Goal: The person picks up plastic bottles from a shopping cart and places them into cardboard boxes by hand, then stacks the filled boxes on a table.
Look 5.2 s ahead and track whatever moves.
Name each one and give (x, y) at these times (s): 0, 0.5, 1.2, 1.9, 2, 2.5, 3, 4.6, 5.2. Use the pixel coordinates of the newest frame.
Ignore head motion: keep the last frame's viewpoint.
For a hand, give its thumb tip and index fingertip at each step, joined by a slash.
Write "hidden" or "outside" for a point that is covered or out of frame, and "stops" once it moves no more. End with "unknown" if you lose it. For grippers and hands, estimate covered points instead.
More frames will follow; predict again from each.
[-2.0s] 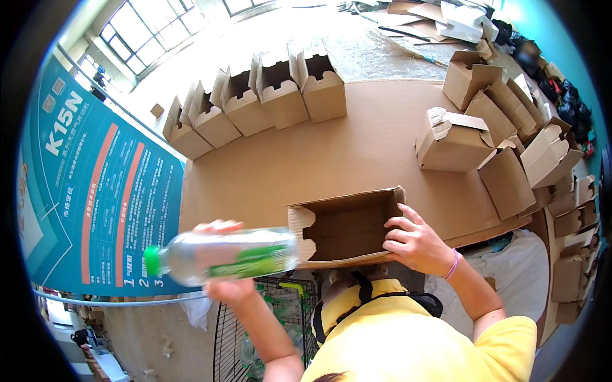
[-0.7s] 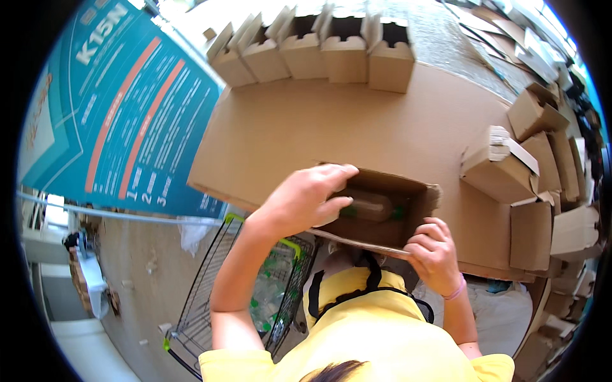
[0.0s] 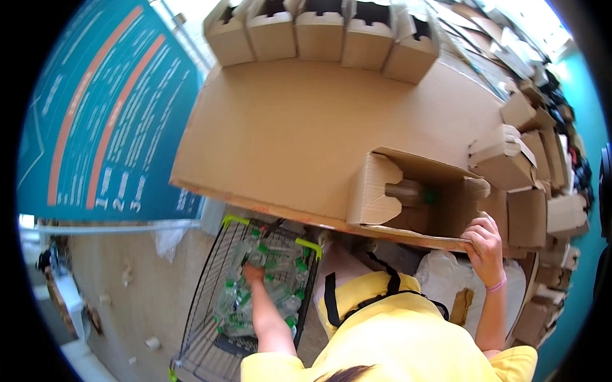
clear plastic bottle with green cap: hidden hidden (251, 249) (448, 210) (426, 212) (387, 218) (392, 219) hidden hidden
brown cardboard box: (419, 199) (419, 203) (422, 199) (437, 198) (436, 199) (436, 204) (433, 205) (418, 203) (417, 189)
left hand: (261, 267)/(247, 262) (267, 272)/(255, 257) (252, 249)/(231, 242) (438, 228)/(456, 187) (413, 232)/(431, 197) (378, 230)/(381, 220) (388, 224)/(386, 219) (399, 183)/(400, 147) (383, 256)/(405, 207)
right hand: (459, 244)/(464, 239) (457, 251)/(462, 245) (453, 245)/(457, 241) (447, 247)/(448, 246) (445, 247)/(446, 247) (441, 249)/(442, 250) (442, 247)/(444, 248) (441, 209)/(461, 191) (453, 172)/(449, 157)

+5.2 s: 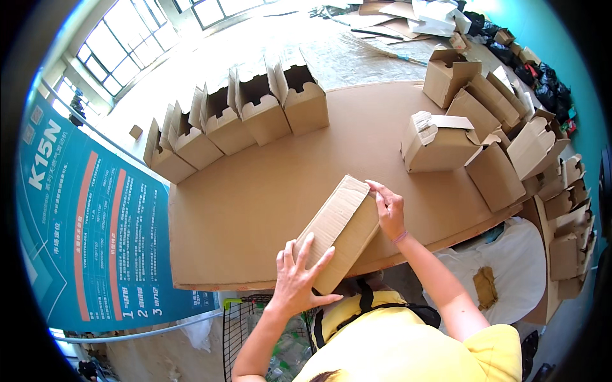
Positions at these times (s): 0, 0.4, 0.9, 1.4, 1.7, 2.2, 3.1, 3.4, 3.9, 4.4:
brown cardboard box: (337, 232) (351, 204) (359, 131) (347, 88) (339, 85) (343, 90) stops
brown cardboard box: (535, 148) (535, 148) (535, 148) (535, 148) (535, 148) (535, 148) (531, 149) (528, 155) (530, 101) (462, 200)
left hand: (339, 295)/(334, 250) (365, 260)/(355, 228) (387, 162)/(380, 143) (375, 104)/(363, 90) (362, 96)/(351, 82) (356, 189)/(352, 167) (324, 234)/(317, 220) (307, 247)/(301, 236) (299, 252)/(296, 245) (302, 253)/(300, 246)
right hand: (379, 192)/(370, 180) (385, 157)/(379, 148) (394, 168)/(383, 163) (382, 251)/(377, 234) (385, 253)/(381, 238) (391, 241)/(387, 229) (527, 102)/(537, 106) (539, 119)/(544, 115) (569, 120)/(565, 108) (502, 198)/(495, 188)

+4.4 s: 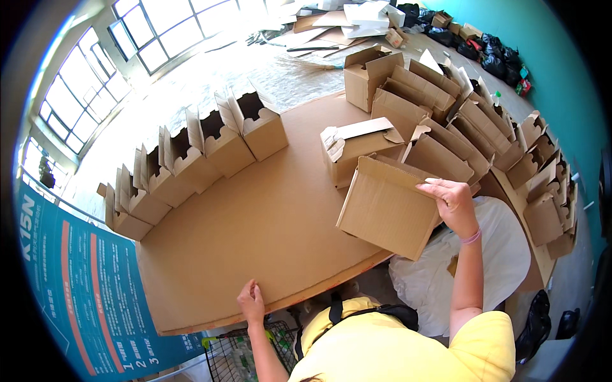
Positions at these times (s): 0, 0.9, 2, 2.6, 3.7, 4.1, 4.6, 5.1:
brown cardboard box: (370, 78) (372, 77) (329, 85) (288, 252) (271, 273) (286, 253) (290, 243) (298, 243)
left hand: (256, 286)/(253, 280) (311, 275)/(304, 259) (316, 273)/(308, 257) (196, 319)/(178, 310) (256, 317)/(249, 303) (235, 357)/(229, 355) (261, 378)/(248, 377) (261, 363)/(246, 360)
right hand: (435, 192)/(422, 186) (379, 79)/(369, 66) (364, 46)/(358, 41) (315, 214)/(299, 211) (297, 309)/(279, 283) (305, 290)/(309, 268) (306, 280)/(316, 268) (324, 277)/(317, 265)

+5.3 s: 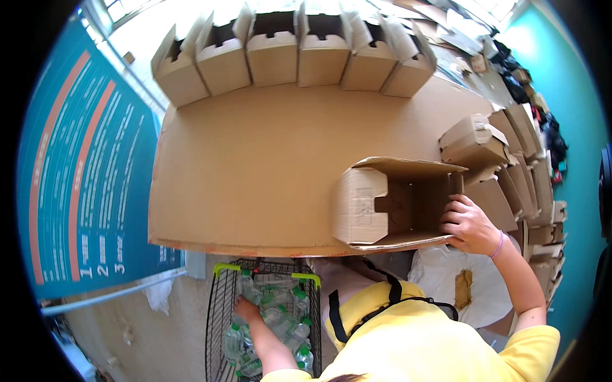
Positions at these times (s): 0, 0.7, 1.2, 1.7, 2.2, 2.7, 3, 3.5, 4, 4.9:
clear plastic bottle with green cap: hidden (221, 291) (422, 199) (359, 191) (401, 198) stops
brown cardboard box: (400, 203) (395, 192) (402, 195) (400, 200) (402, 198) (387, 188) stops
left hand: (255, 305)/(239, 297) (230, 298)/(183, 278) (403, 223)/(406, 183) (359, 197)/(354, 192) (388, 182)/(389, 167) (270, 318)/(265, 313) (292, 325)/(284, 319) (291, 330)/(280, 322) (285, 330)/(278, 323) (296, 316)/(275, 307)
right hand: (447, 239)/(446, 230) (430, 235)/(438, 227) (424, 235)/(432, 229) (420, 239)/(423, 238) (427, 230)/(436, 224) (434, 217)/(441, 212) (439, 218)/(446, 212) (441, 216)/(450, 211) (441, 220)/(450, 214) (438, 221)/(447, 214)

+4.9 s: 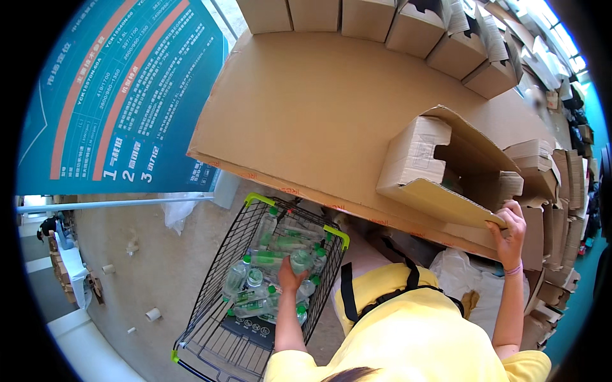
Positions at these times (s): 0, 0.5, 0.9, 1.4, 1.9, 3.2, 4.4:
clear plastic bottle with green cap: (299, 262) (305, 218) (473, 196) (425, 200) (420, 195) hidden hidden
brown cardboard box: (449, 172) (464, 180) (488, 194) (498, 197) (494, 191) (456, 182) (411, 152)
left hand: (307, 272)/(290, 257) (260, 293)/(251, 168) (458, 211)/(473, 176) (417, 208)/(418, 195) (412, 202)/(416, 196) (439, 169)/(441, 131) (414, 216)/(404, 167)
right hand: (483, 225)/(493, 221) (472, 229)/(482, 227) (473, 236)/(477, 235) (468, 235)/(471, 236) (470, 230)/(474, 232) (473, 196)/(488, 182) (429, 170)/(403, 167)

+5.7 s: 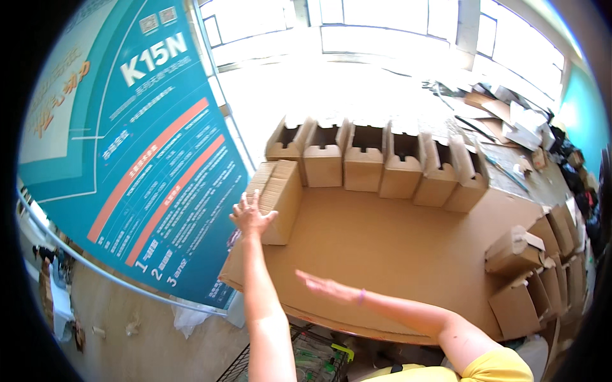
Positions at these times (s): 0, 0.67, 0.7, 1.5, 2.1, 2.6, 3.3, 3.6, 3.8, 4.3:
brown cardboard box: hidden (576, 285) (576, 285) (576, 285) (578, 282) hidden (435, 269) (411, 300) (411, 304) (421, 301)
left hand: (277, 214)/(256, 190) (327, 278)/(319, 258) (333, 285)/(326, 265) (342, 324)/(336, 312) (346, 324)/(345, 315) (349, 321)/(349, 312) (295, 368)/(293, 364) outside (300, 378)/(291, 378) (284, 364)/(278, 368)
right hand: (310, 285)/(300, 272) (509, 303)/(511, 289) (514, 301)/(516, 289) (566, 296)/(569, 294) (578, 298)/(577, 298) unknown

